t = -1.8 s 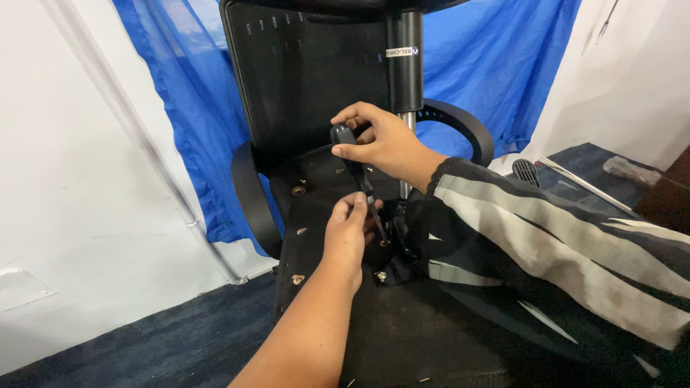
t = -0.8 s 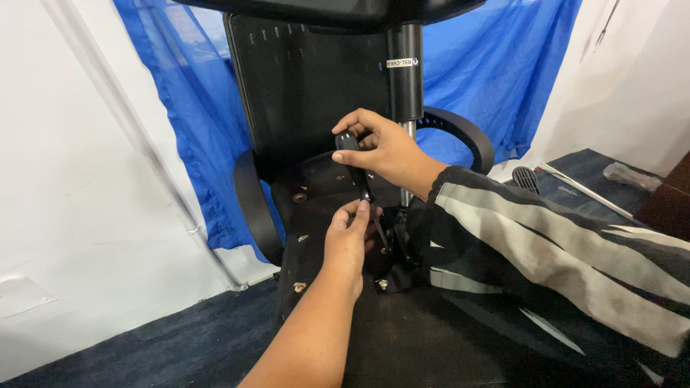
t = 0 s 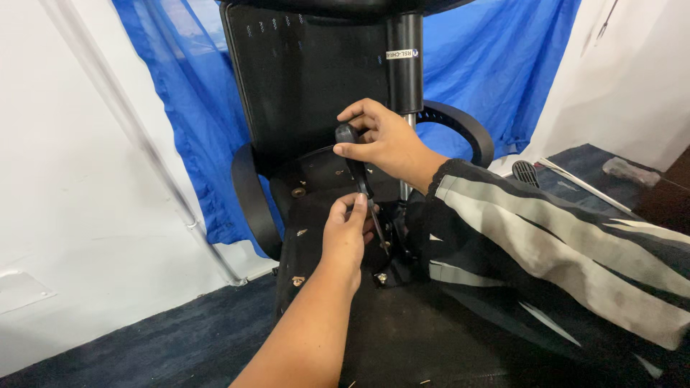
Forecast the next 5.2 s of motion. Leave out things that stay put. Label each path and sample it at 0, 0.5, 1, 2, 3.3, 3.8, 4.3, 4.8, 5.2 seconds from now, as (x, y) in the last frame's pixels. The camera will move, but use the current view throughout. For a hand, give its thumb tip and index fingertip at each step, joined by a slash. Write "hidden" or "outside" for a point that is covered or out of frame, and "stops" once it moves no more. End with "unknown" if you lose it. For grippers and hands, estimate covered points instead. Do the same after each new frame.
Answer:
left hand: (362, 197)/(368, 197) (364, 194)/(371, 198) (358, 197)/(370, 197) (364, 196)/(373, 198) (366, 195)/(374, 201) (374, 201)/(370, 194) (366, 195)/(384, 192) (369, 196)/(377, 188) (358, 193)/(375, 188)
right hand: (338, 151)/(340, 122) (342, 149)/(329, 125) (340, 146)/(331, 129) (336, 151)/(338, 128) (341, 156)/(340, 123) (341, 147)/(338, 126) (353, 140)/(337, 125) stops

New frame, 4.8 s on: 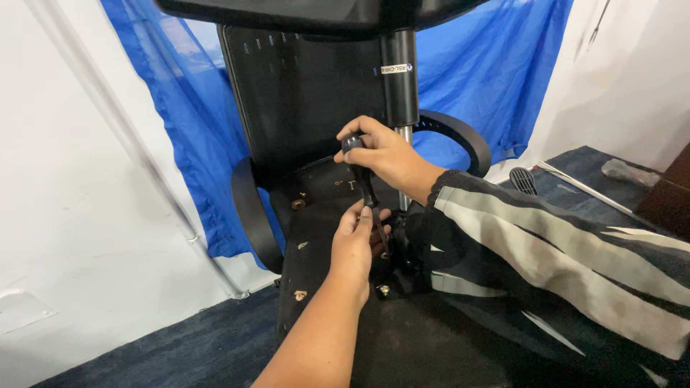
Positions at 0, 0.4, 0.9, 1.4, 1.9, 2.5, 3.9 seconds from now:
right hand: (340, 154)/(332, 133) (345, 155)/(340, 135) (342, 169)/(335, 139) (340, 161)/(337, 135) (344, 161)/(346, 136) (345, 152)/(344, 138) (343, 150)/(346, 142)

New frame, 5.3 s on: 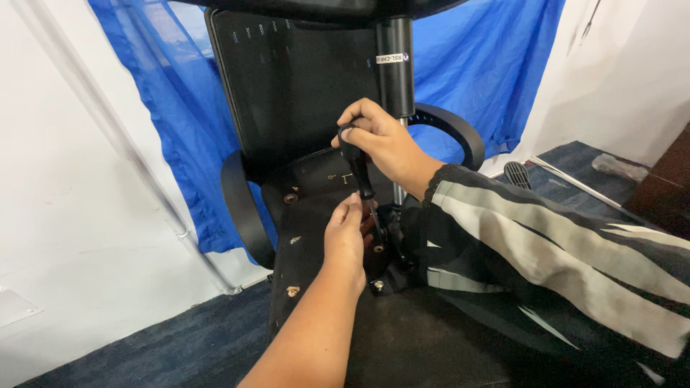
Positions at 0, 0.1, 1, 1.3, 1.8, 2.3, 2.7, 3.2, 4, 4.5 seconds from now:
right hand: (344, 133)/(341, 124) (336, 139)/(337, 127) (333, 149)/(331, 125) (336, 154)/(334, 129) (338, 152)/(339, 131) (338, 149)/(345, 126) (340, 138)/(340, 120) stops

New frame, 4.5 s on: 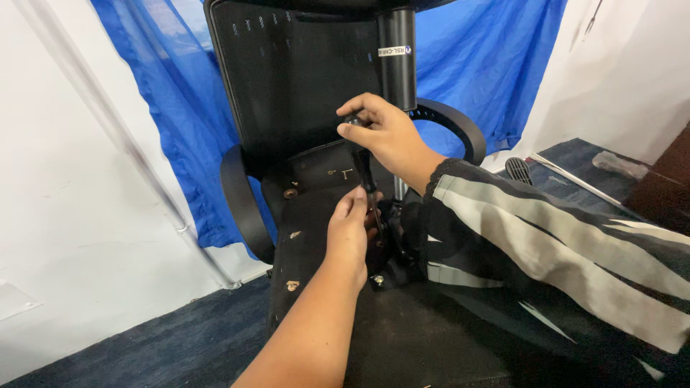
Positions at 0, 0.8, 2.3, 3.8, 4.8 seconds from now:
left hand: (359, 192)/(371, 187) (355, 191)/(367, 183) (349, 184)/(359, 183) (344, 183)/(362, 189) (362, 199)/(354, 190)
right hand: (341, 131)/(340, 116) (341, 128)/(335, 116) (335, 144)/(344, 121) (344, 140)/(340, 121) (331, 146)/(331, 124)

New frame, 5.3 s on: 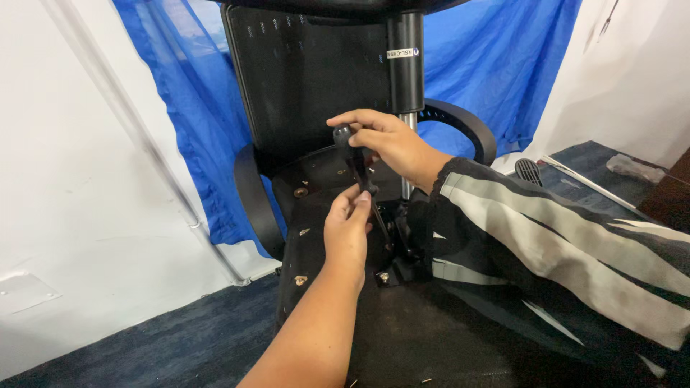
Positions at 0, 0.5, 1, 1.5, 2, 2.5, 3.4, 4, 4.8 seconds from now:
right hand: (349, 141)/(327, 125) (349, 139)/(342, 127) (340, 141)/(336, 130) (336, 153)/(330, 133) (340, 152)/(333, 132) (340, 148)/(338, 129) (338, 152)/(335, 128) (348, 142)/(339, 125) (341, 143)/(342, 128)

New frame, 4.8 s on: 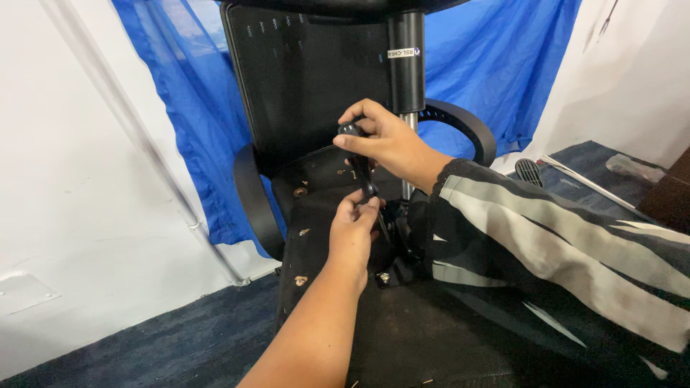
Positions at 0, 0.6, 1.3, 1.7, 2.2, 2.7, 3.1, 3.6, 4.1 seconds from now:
left hand: (375, 199)/(376, 192) (374, 198)/(376, 194) (367, 194)/(374, 193) stops
right hand: (341, 142)/(342, 127) (341, 144)/(341, 127) (354, 132)/(348, 118) (348, 132)/(344, 114) (348, 133)/(344, 118) (351, 134)/(351, 116) (341, 145)/(344, 127) (342, 138)/(341, 125) (342, 137)/(337, 122)

